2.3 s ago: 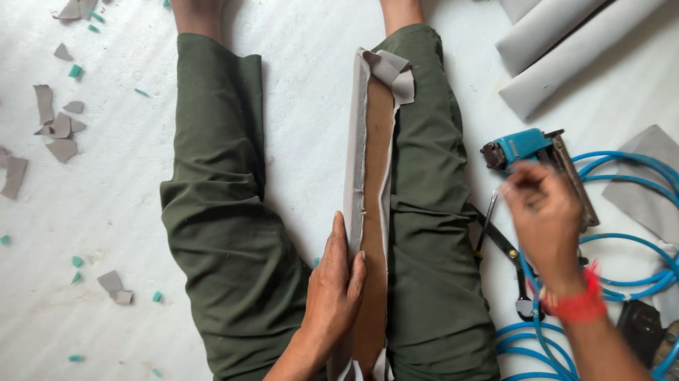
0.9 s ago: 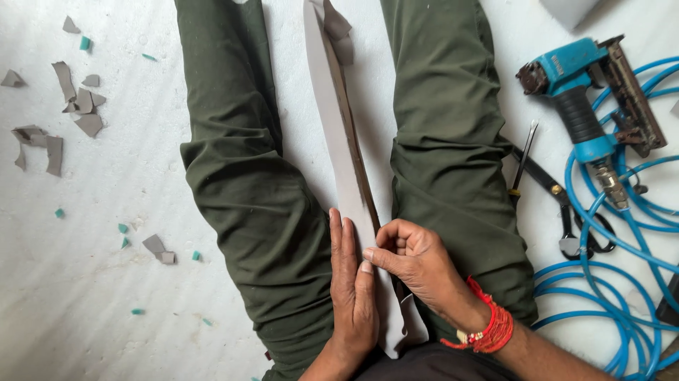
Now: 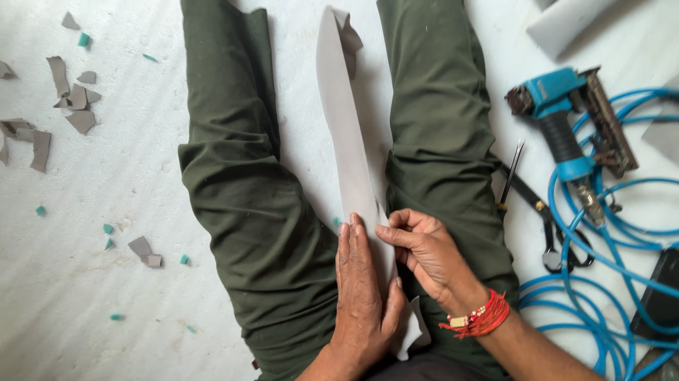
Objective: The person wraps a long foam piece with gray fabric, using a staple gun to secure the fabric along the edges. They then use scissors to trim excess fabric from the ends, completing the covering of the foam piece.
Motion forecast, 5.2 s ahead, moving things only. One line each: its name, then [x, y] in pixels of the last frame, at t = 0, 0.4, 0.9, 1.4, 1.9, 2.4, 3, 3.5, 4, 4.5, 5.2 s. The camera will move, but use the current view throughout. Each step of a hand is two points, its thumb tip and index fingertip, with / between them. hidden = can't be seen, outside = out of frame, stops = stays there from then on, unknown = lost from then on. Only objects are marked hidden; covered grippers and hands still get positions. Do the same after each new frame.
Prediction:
long foam board wrapped in gray fabric: [355, 180] [350, 171] [353, 173] [348, 174] [346, 176] [339, 176] [338, 177] [337, 175] [333, 164] [333, 183] [469, 192]
left hand: [393, 282]/[356, 228] [388, 280]/[354, 227] [340, 168]/[315, 152] [359, 200]/[314, 177] [370, 222]/[327, 192] [341, 205]/[317, 181] [360, 206]/[302, 176] [374, 258]/[332, 221] [343, 182]/[304, 160] [355, 244]/[322, 201] [431, 257]/[426, 193]
right hand: [383, 225]/[385, 223] [382, 222]/[374, 225] [384, 223]/[380, 229] [380, 227]/[375, 234] [378, 225]/[370, 231] [369, 224]/[363, 232] [372, 224]/[362, 230] [372, 228]/[367, 232] [368, 223]/[362, 231] [363, 242]/[362, 245] [532, 209]/[533, 195]

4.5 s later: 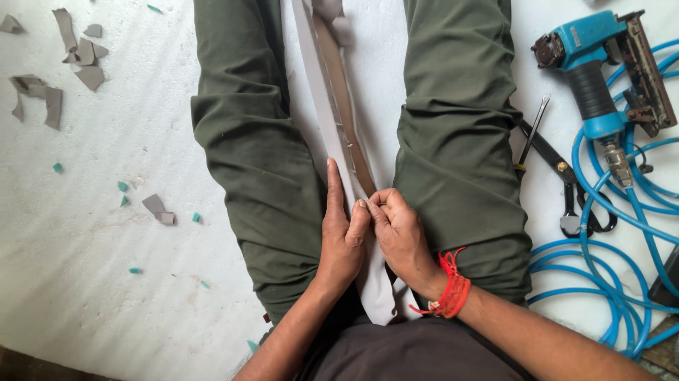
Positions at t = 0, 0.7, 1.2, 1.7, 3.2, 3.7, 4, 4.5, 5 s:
long foam board wrapped in gray fabric: [342, 140] [485, 145] [485, 141] [495, 138] [455, 128] [378, 107] [385, 103] [394, 108] [382, 136]
blue pneumatic staple gun: [590, 69] [590, 69] [617, 45] [565, 245] [609, 192] [576, 103] stops
left hand: [363, 201]/[330, 158] [441, 213]/[438, 148] [441, 211]/[440, 140] [441, 215]/[448, 137] [421, 206]/[410, 139] [372, 165]/[345, 116] [387, 154]/[355, 102] [381, 198]/[375, 167] [389, 261]/[355, 201]
right hand: [371, 201]/[370, 206] [552, 168]/[555, 153] [594, 89]/[647, 29] [570, 282]/[579, 251] [608, 216]/[615, 171] [532, 150]/[530, 128] [399, 258]/[400, 220] [427, 274]/[427, 264] [404, 270]/[390, 269]

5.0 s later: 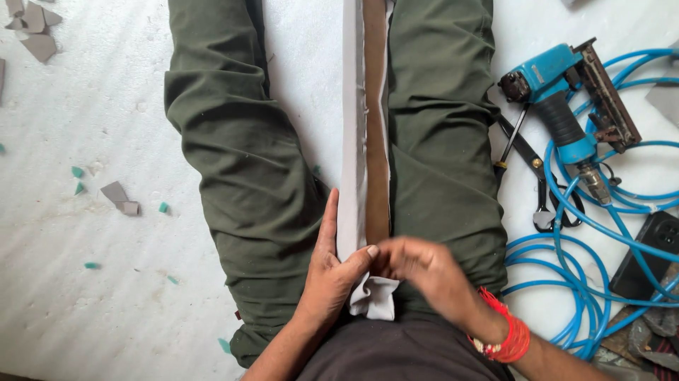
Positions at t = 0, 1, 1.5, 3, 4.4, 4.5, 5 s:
long foam board wrapped in gray fabric: [366, 122] [375, 118] [377, 119] [372, 118] [470, 128] [468, 128] [467, 138]
left hand: [371, 251]/[336, 190] [399, 317]/[373, 215] [375, 161]/[338, 130] [384, 216]/[349, 164] [415, 237]/[412, 173] [418, 239]/[414, 176] [420, 245]/[415, 182]
right hand: [386, 261]/[371, 260] [394, 221]/[390, 230] [397, 223]/[391, 230] [386, 227]/[381, 229] [549, 136]/[555, 125] [507, 206]/[502, 207] [461, 246]/[456, 232]

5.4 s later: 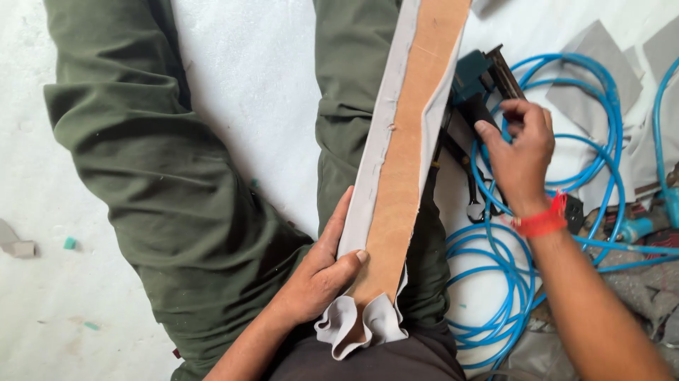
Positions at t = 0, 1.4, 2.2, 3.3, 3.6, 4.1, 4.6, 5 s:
long foam board wrapped in gray fabric: [403, 143] [417, 156] [418, 155] [307, 121] [304, 153] [356, 217] [388, 163] [406, 153]
blue pneumatic staple gun: [480, 93] [459, 289] [464, 250] [499, 140] stops
left hand: [360, 257]/[352, 192] [372, 265]/[358, 192] [377, 260]/[359, 196] [289, 254]/[289, 220] [345, 302]/[331, 265] [354, 259]/[372, 175] [392, 207]/[355, 124] [427, 208]/[412, 112]
right hand: [477, 128]/[501, 112] [482, 326]/[463, 299] [487, 290]/[502, 239] [364, 242]/[345, 216] [409, 265]/[374, 234] [457, 237]/[418, 216] [593, 196]/[532, 133] [523, 168]/[537, 132]

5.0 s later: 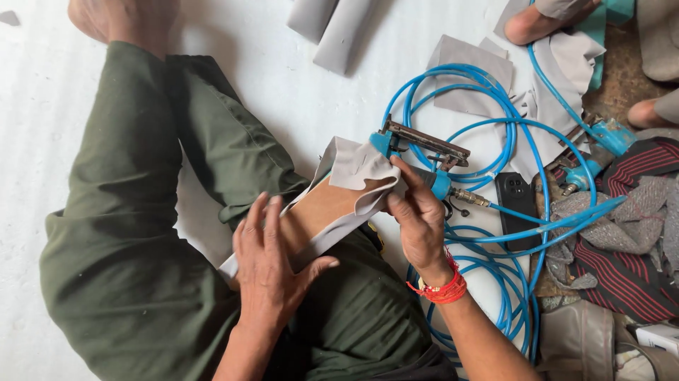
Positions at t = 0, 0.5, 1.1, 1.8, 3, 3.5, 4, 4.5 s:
long foam board wrapped in gray fabric: [292, 228] [295, 228] [297, 230] [306, 221] [313, 232] stops
left hand: [336, 261]/[275, 199] [315, 176]/[295, 143] [331, 165]/[331, 167] [387, 220]/[385, 199] [385, 212]/[383, 200] [391, 199]/[385, 192] [390, 188]/[385, 179] [384, 182]/[389, 175]
right hand: [395, 195]/[396, 161] [392, 223]/[388, 182] [381, 204]/[381, 183] [439, 196]/[389, 174] [344, 180]/[317, 162] [369, 173]/[346, 166] [384, 173]/[362, 164] [387, 179]/[372, 168]

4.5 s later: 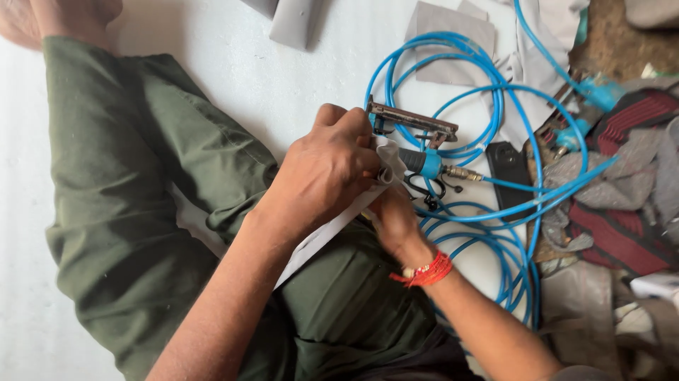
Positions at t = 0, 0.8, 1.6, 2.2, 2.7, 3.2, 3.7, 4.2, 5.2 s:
long foam board wrapped in gray fabric: [308, 235] [314, 237] [312, 234] [310, 233] [305, 241] [289, 243] [365, 175] [213, 296] [166, 328]
blue pneumatic staple gun: [405, 143] [525, 164] [445, 238] [436, 250] [452, 235] [425, 197] stops
left hand: [375, 179]/[379, 171] [384, 172]/[376, 171] [374, 178]/[376, 161] [383, 171]/[368, 161] [377, 176]/[376, 156] [257, 284]/[207, 257] [272, 337]/[259, 264] outside/[205, 358] [119, 358]/[149, 313]
right hand: [377, 171]/[361, 160] [488, 207]/[492, 176] [457, 284]/[429, 277] [434, 299]/[447, 254] [467, 278]/[467, 227] [373, 222]/[359, 179] [490, 51]/[459, 37] [177, 106]/[153, 123] [148, 242]/[136, 222]

